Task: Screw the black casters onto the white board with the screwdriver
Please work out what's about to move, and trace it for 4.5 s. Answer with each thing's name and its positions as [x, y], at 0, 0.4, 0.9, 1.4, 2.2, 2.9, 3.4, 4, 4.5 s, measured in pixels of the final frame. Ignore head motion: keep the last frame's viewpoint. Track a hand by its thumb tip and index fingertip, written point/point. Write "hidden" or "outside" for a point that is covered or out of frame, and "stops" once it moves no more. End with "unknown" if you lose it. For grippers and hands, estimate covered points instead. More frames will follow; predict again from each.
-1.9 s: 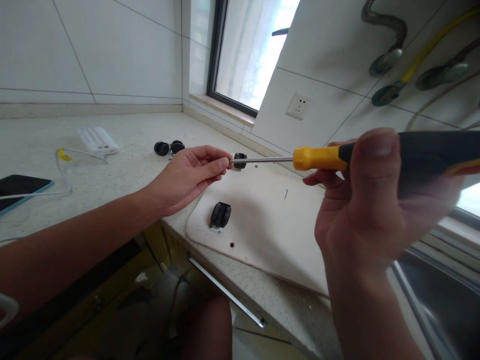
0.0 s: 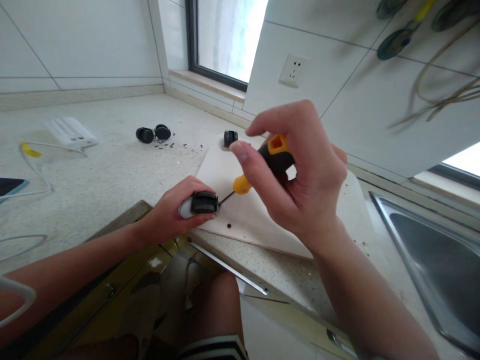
yellow and black screwdriver: [257, 172] [234, 174] [236, 169] [246, 174] [254, 176] [235, 173] [239, 183] [238, 180] [250, 184]
right hand: [242, 146]/[244, 135] [210, 168]/[230, 154] [207, 158]/[220, 138] [229, 161]/[213, 133] [234, 138]/[260, 153] [217, 149]/[231, 139] [217, 164]/[221, 155] [217, 177]/[216, 150] [223, 156]/[242, 154]

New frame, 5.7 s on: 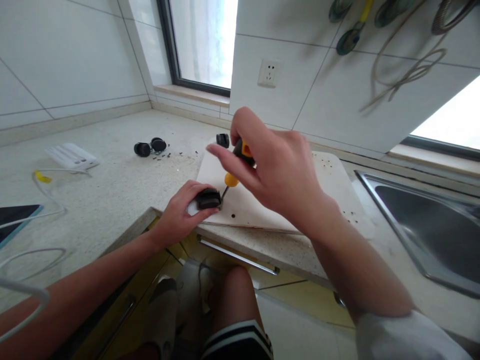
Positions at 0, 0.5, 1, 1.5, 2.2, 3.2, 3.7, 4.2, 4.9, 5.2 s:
yellow and black screwdriver: [237, 165] [234, 164] [235, 167] [242, 172] [245, 166] [228, 166] [229, 166] [234, 168] [230, 172] [229, 172]
right hand: [215, 145]/[238, 141] [213, 160]/[220, 145] [225, 166]/[213, 144] [239, 176]/[222, 153] [229, 149]/[244, 150] [220, 160]/[215, 144] [202, 179]/[217, 160] [223, 188]/[221, 182] [207, 202]/[216, 190] [202, 204]/[216, 193]

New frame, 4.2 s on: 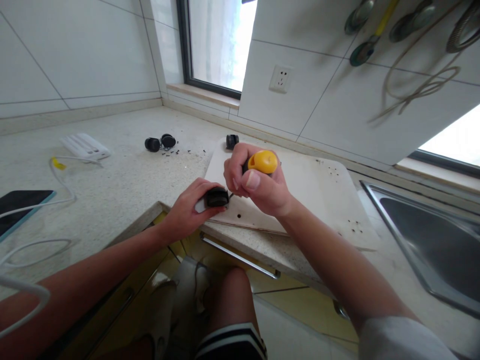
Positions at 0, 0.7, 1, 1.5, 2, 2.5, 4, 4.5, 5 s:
yellow and black screwdriver: [253, 169] [250, 172] [250, 172] [250, 173] [250, 173] [250, 174] [250, 173] [252, 173] [240, 169]
right hand: [242, 187]/[238, 182] [229, 199]/[233, 189] [225, 200]/[234, 191] [222, 202]/[235, 191] [218, 202]/[235, 191] [217, 200]/[232, 191] [215, 200]/[233, 191] [222, 201]/[235, 190] [222, 174]/[221, 165]

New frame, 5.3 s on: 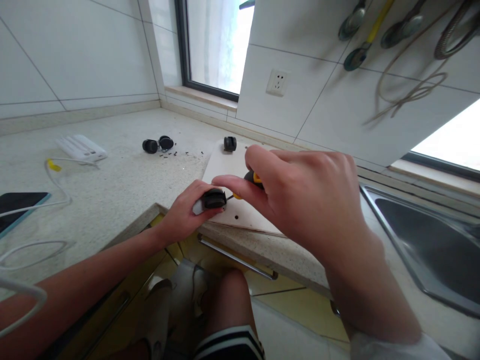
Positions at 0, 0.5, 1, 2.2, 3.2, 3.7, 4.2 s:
yellow and black screwdriver: [250, 180] [238, 176] [244, 174] [293, 133] [307, 111] [298, 111] [298, 99]
small dark screw: hidden hidden hidden hidden [208, 143] [210, 141] [197, 120]
left hand: [221, 208]/[219, 194] [221, 208]/[220, 191] [221, 208]/[220, 192] [165, 155]/[166, 157] [210, 144]/[205, 138] [213, 144]/[208, 139] [204, 135]/[203, 126]
right hand: [218, 179]/[256, 179] [215, 188]/[240, 170] [219, 183]/[245, 170] [282, 106]/[307, 122] [326, 78]/[337, 88] [308, 85]/[323, 91] [316, 86]/[336, 74]

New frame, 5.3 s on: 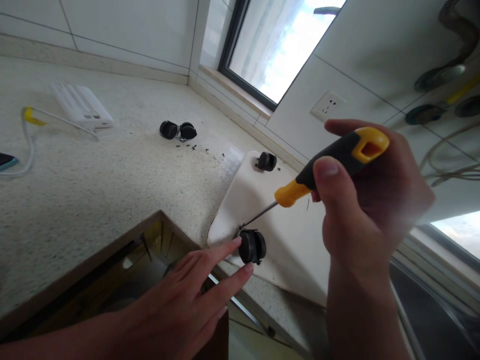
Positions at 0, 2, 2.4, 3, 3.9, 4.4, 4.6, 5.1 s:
yellow and black screwdriver: [311, 178] [288, 199] [286, 213] [298, 206] [301, 213] [303, 216] [302, 226] [303, 211]
small dark screw: [241, 226] [219, 250] [215, 246] [225, 242] [226, 240] [226, 239] [223, 243] [237, 246]
left hand: [206, 301]/[255, 270] [200, 301]/[246, 288] [200, 303]/[242, 288] [200, 302]/[238, 288] [202, 305]/[237, 289] [198, 305]/[236, 290] [197, 307]/[236, 291] [199, 299]/[236, 288]
right hand: [312, 160]/[324, 129] [300, 188]/[300, 133] [306, 203]/[295, 147] [305, 200]/[307, 160] unknown

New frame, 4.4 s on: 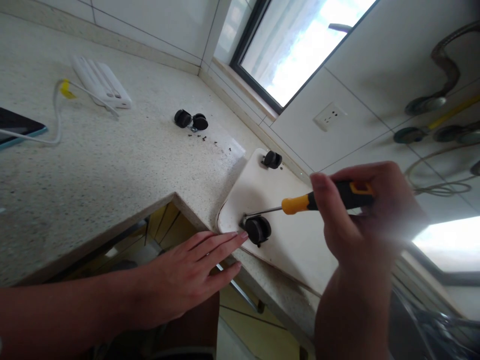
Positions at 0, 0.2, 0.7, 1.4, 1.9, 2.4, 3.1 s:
yellow and black screwdriver: [311, 202] [313, 207] [311, 199] [396, 310] [379, 298] [369, 295] [368, 290]
black caster wheel: [257, 230] [257, 230] [254, 228] [256, 233] [256, 228] [238, 216] [242, 223]
small dark screw: [245, 217] [247, 217] [256, 222] hidden hidden hidden hidden
left hand: [205, 277]/[240, 267] [205, 278]/[239, 267] [206, 271]/[240, 265] [255, 243]/[270, 217] [258, 242]/[267, 220] [241, 234]/[246, 199] [247, 241]/[256, 208]
right hand: [314, 187]/[329, 178] [316, 197]/[319, 175] [309, 177]/[334, 175] [413, 317]/[413, 317] [384, 305]/[386, 302] [374, 296]/[374, 293] [373, 297]/[371, 289]

